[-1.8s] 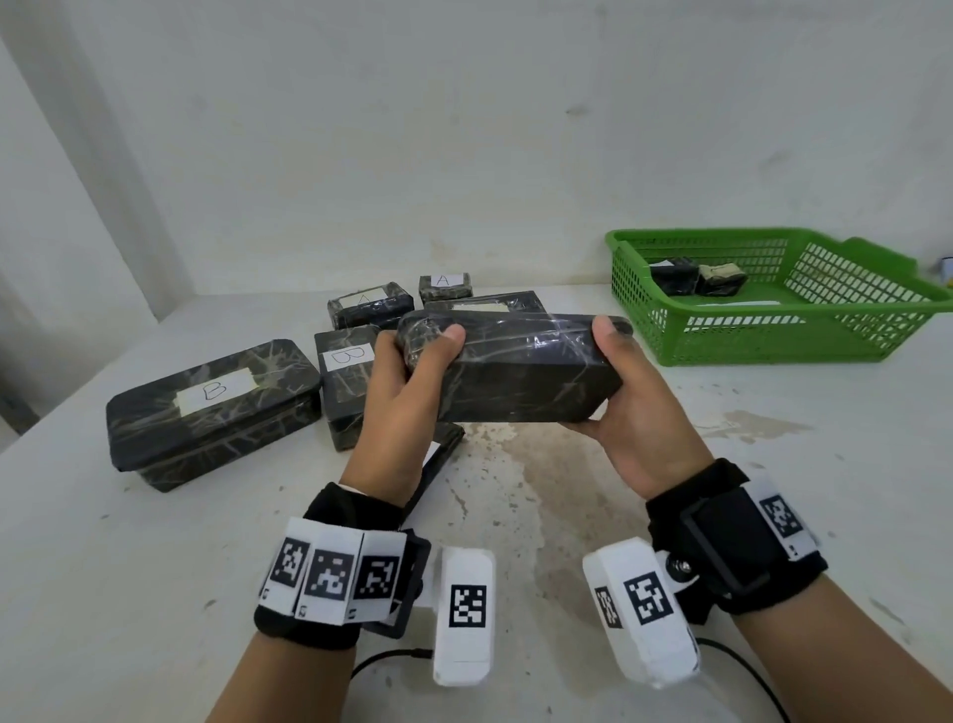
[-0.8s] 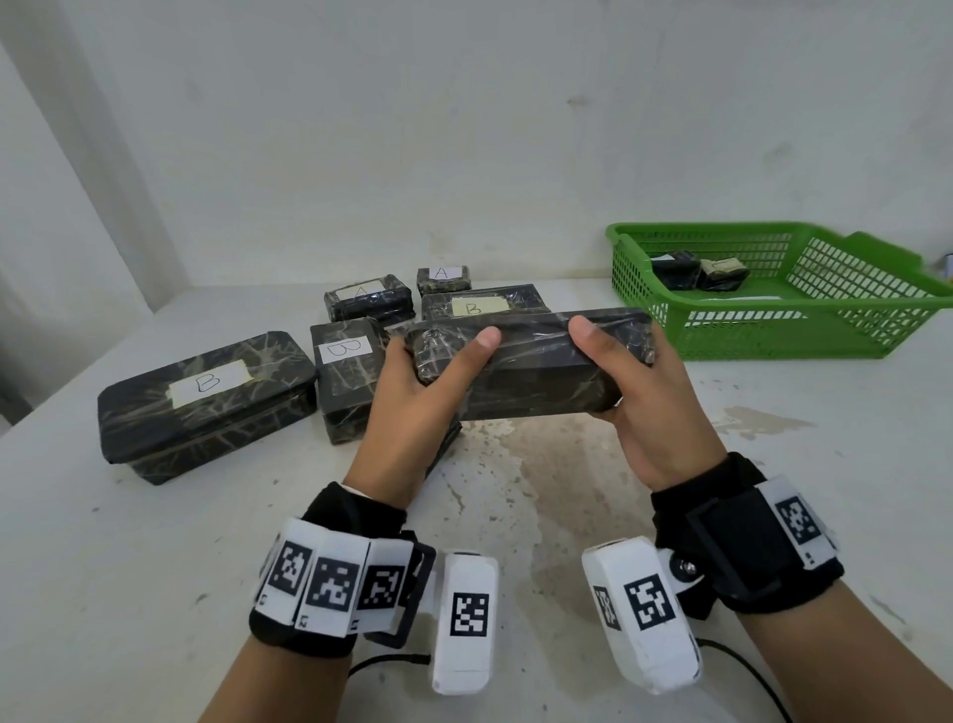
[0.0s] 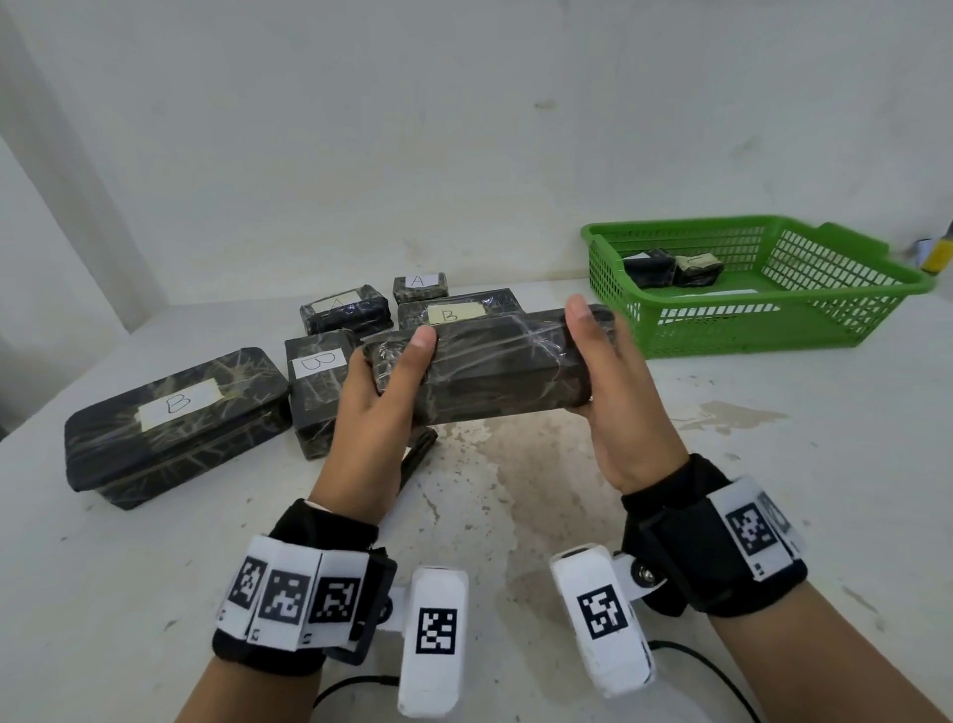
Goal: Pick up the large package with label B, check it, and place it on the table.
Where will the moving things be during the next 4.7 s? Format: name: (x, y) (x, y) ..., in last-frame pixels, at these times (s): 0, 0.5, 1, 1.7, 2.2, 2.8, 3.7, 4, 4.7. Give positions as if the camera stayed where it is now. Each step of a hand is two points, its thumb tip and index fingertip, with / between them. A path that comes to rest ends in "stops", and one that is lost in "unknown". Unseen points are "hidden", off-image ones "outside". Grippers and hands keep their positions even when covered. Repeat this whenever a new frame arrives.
large flat black wrapped package labeled B: (491, 365) (475, 365) (449, 347) (497, 347) (484, 355) (497, 361) (494, 358) (490, 360) (476, 350)
left hand: (424, 312)/(376, 318) (392, 319)/(407, 336) (352, 320)/(333, 315) (427, 334)/(391, 282) (452, 351)/(457, 336) (471, 361)/(456, 349) (454, 351)/(455, 342) (462, 354)/(455, 343) (427, 333)/(442, 334)
right hand: (573, 287)/(580, 286) (558, 299)/(530, 321) (575, 316)/(537, 311) (527, 352)/(541, 331) (553, 318)/(538, 330) (522, 338)/(543, 346) (536, 324)/(538, 339) (522, 337)/(537, 340) (534, 350)/(532, 306)

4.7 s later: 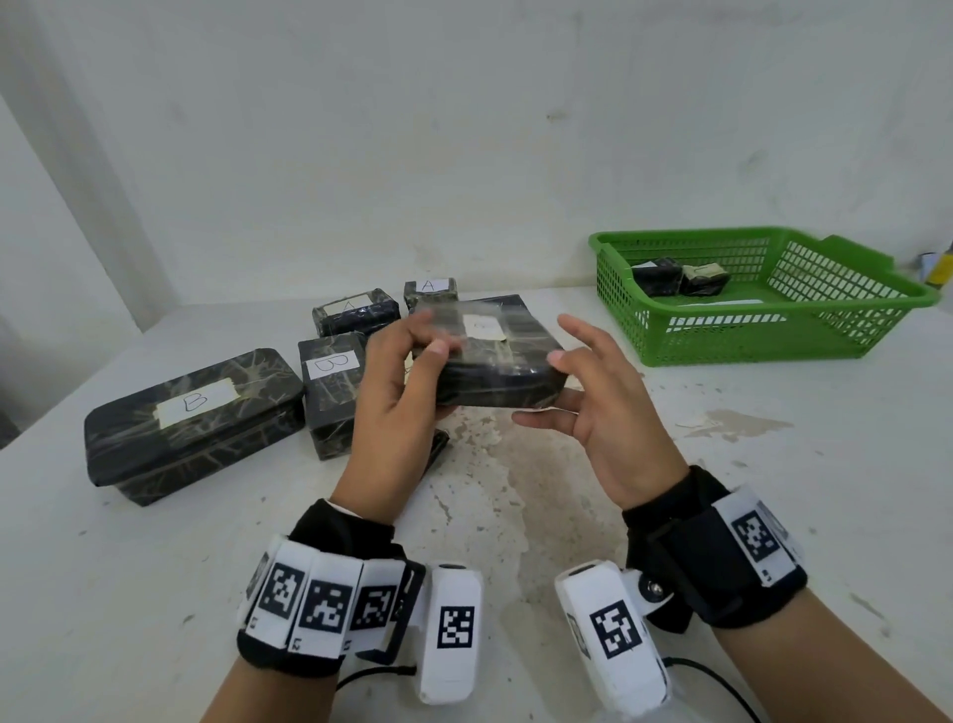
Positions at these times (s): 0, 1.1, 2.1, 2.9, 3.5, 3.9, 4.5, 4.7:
left hand: (448, 337)/(460, 338) (452, 337)/(455, 320) (462, 356)/(477, 333) (488, 376)/(476, 325) (476, 369)/(469, 326) (450, 354)/(469, 326) (473, 373)/(472, 324) (480, 373)/(475, 321)
right hand: (549, 355)/(546, 313) (542, 371)/(545, 320) (553, 324)/(532, 331) (523, 367)/(535, 335) (544, 342)/(529, 343) (566, 332)/(530, 340) (522, 349)/(527, 337) (533, 368)/(537, 337)

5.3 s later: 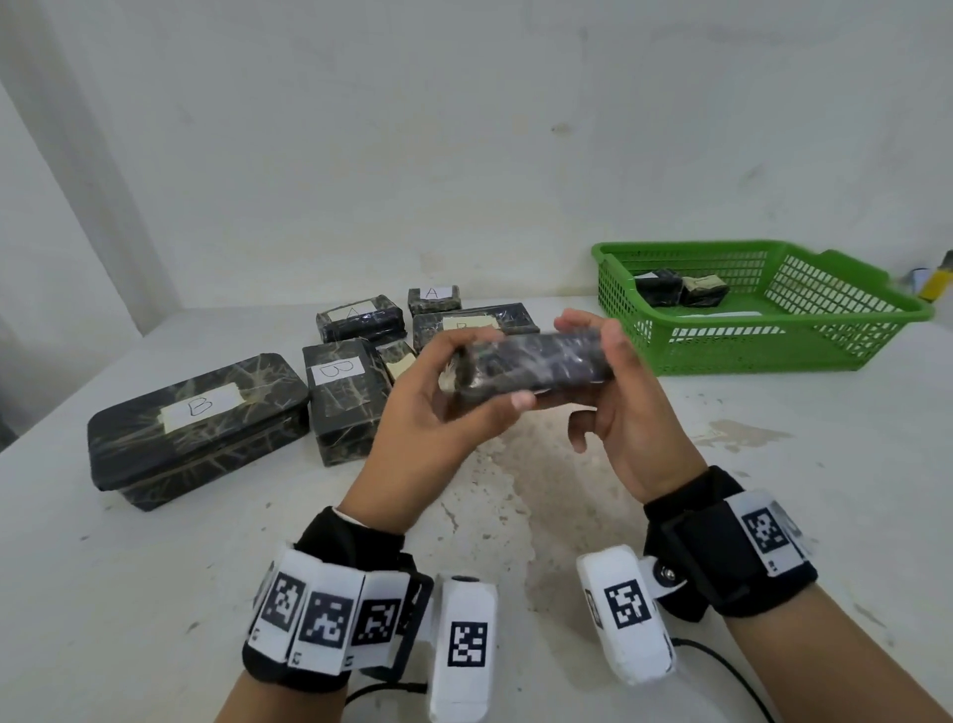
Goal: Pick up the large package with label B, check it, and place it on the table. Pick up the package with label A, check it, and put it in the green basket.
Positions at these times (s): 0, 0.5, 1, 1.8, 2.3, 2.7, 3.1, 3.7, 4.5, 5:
large flat black wrapped package labeled B: (532, 365) (490, 342) (635, 396) (749, 406) (753, 402) stops
small black wrapped package labeled A: hidden hidden (498, 367) (498, 367) (498, 367) (498, 367) (500, 367) (528, 420) (519, 380) (509, 388)
left hand: (530, 400)/(499, 339) (377, 318)/(408, 315) (548, 416)/(543, 415) (720, 435)/(671, 393) (672, 405)/(633, 385) (451, 372)/(455, 371) (450, 371)/(454, 366) (499, 365)/(504, 373) (474, 365)/(482, 360) (474, 367)/(490, 365)
right hand: (609, 315)/(551, 318) (571, 355)/(587, 336) (702, 362)/(698, 355) (810, 409)/(815, 389) (787, 369)/(786, 348) (552, 349)/(560, 361) (510, 358)/(536, 371) (523, 382)/(516, 373) (555, 360)/(526, 365) (553, 357)/(523, 358)

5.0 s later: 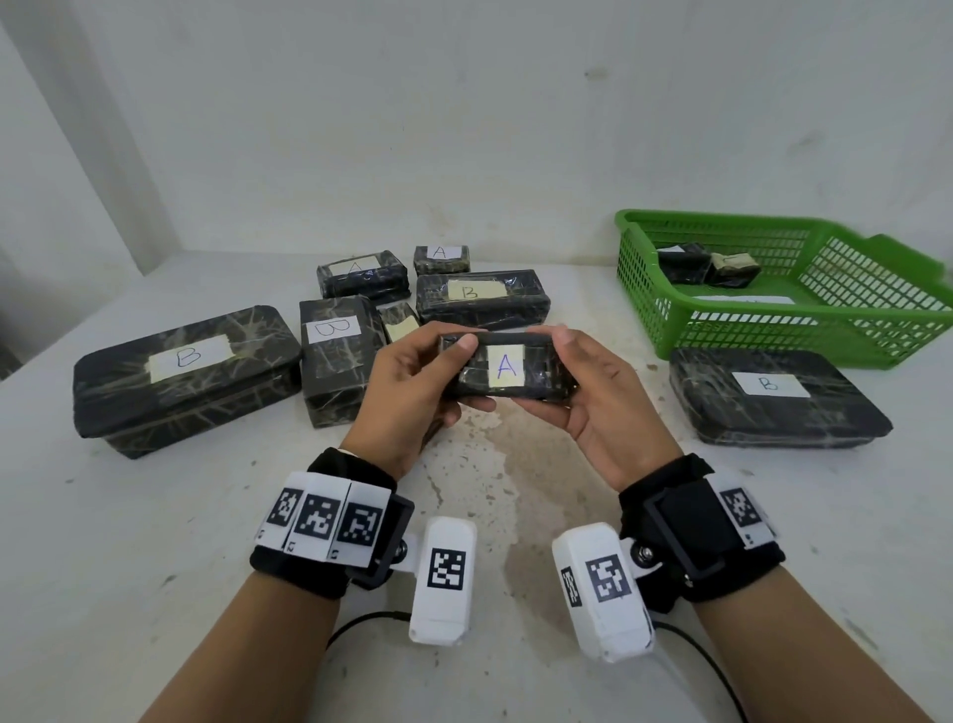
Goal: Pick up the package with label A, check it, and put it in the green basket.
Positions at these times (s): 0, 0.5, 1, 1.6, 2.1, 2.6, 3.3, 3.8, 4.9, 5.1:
small black wrapped package labeled A: (506, 365) (510, 378) (509, 383) (498, 367) (505, 348) (504, 347) (511, 350) stops
left hand: (470, 340)/(488, 339) (481, 346)/(489, 357) (487, 352)/(491, 364) (470, 342)/(480, 348) (477, 349)/(488, 320) (490, 360)/(488, 323) (486, 350)/(490, 313) (473, 350)/(479, 302) (478, 323)/(494, 324) (465, 333)/(490, 329)
right hand: (557, 336)/(525, 334) (533, 352)/(532, 361) (523, 360)/(541, 373) (533, 351)/(523, 343) (540, 352)/(531, 315) (534, 356)/(525, 323) (550, 338)/(536, 320) (556, 337)/(541, 320) (585, 319)/(544, 314) (579, 319)/(534, 324)

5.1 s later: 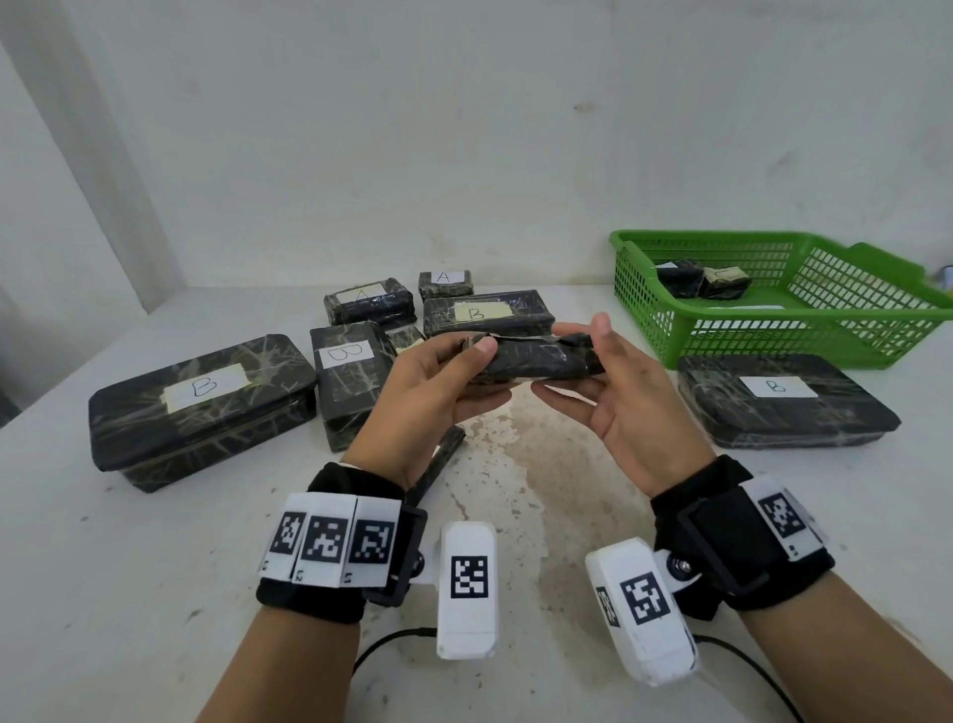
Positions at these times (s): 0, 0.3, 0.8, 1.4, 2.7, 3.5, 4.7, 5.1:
left hand: (489, 345)/(508, 342) (506, 351)/(517, 355) (507, 358)/(511, 344) (508, 353)/(516, 339) (486, 350)/(511, 341) (507, 353)/(516, 341) (513, 353)/(522, 326) (503, 350)/(506, 318)
right hand: (598, 326)/(552, 335) (575, 341)/(561, 347) (560, 353)/(554, 341) (572, 344)/(565, 343) (596, 326)/(565, 318) (576, 339)/(567, 341) (568, 348)/(573, 328) (575, 344)/(567, 315)

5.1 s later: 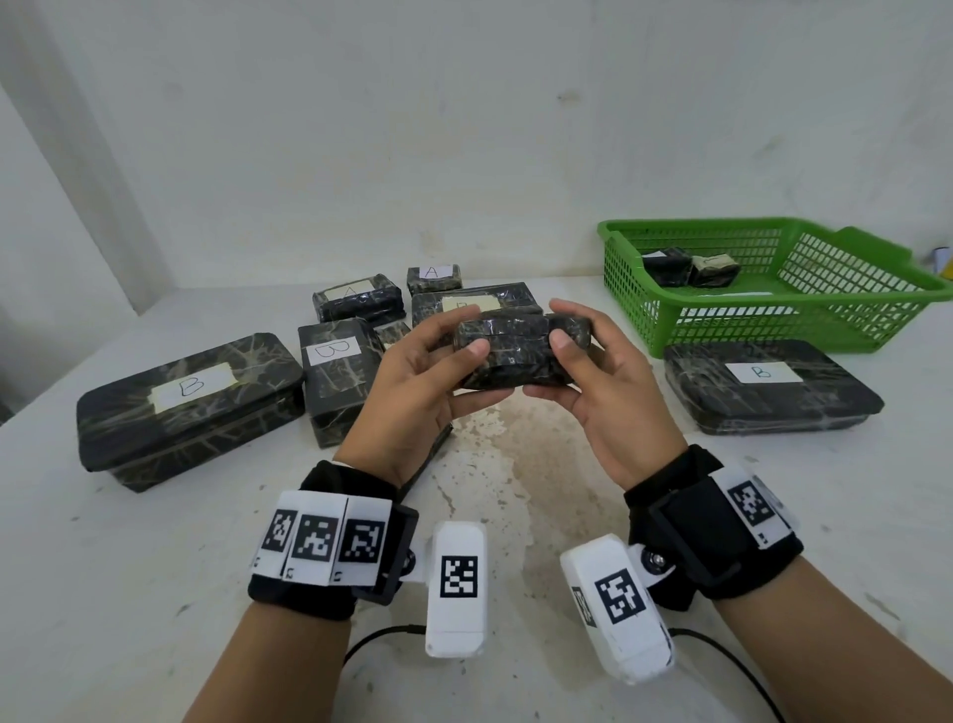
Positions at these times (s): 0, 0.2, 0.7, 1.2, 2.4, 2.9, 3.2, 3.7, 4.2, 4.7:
left hand: (482, 342)/(486, 310) (475, 337)/(498, 339) (463, 329)/(484, 319) (468, 332)/(488, 330) (497, 348)/(491, 338) (481, 338)/(491, 337) (482, 341)/(489, 327) (455, 326)/(454, 307) (456, 333)/(472, 325) (506, 336)/(511, 315)
right hand: (556, 334)/(547, 305) (562, 323)/(553, 290) (565, 318)/(552, 282) (590, 307)/(553, 307) (540, 344)/(554, 336) (558, 325)/(556, 336) (555, 325)/(558, 331) (568, 316)/(534, 314) (570, 331)/(542, 298) (564, 325)/(529, 306)

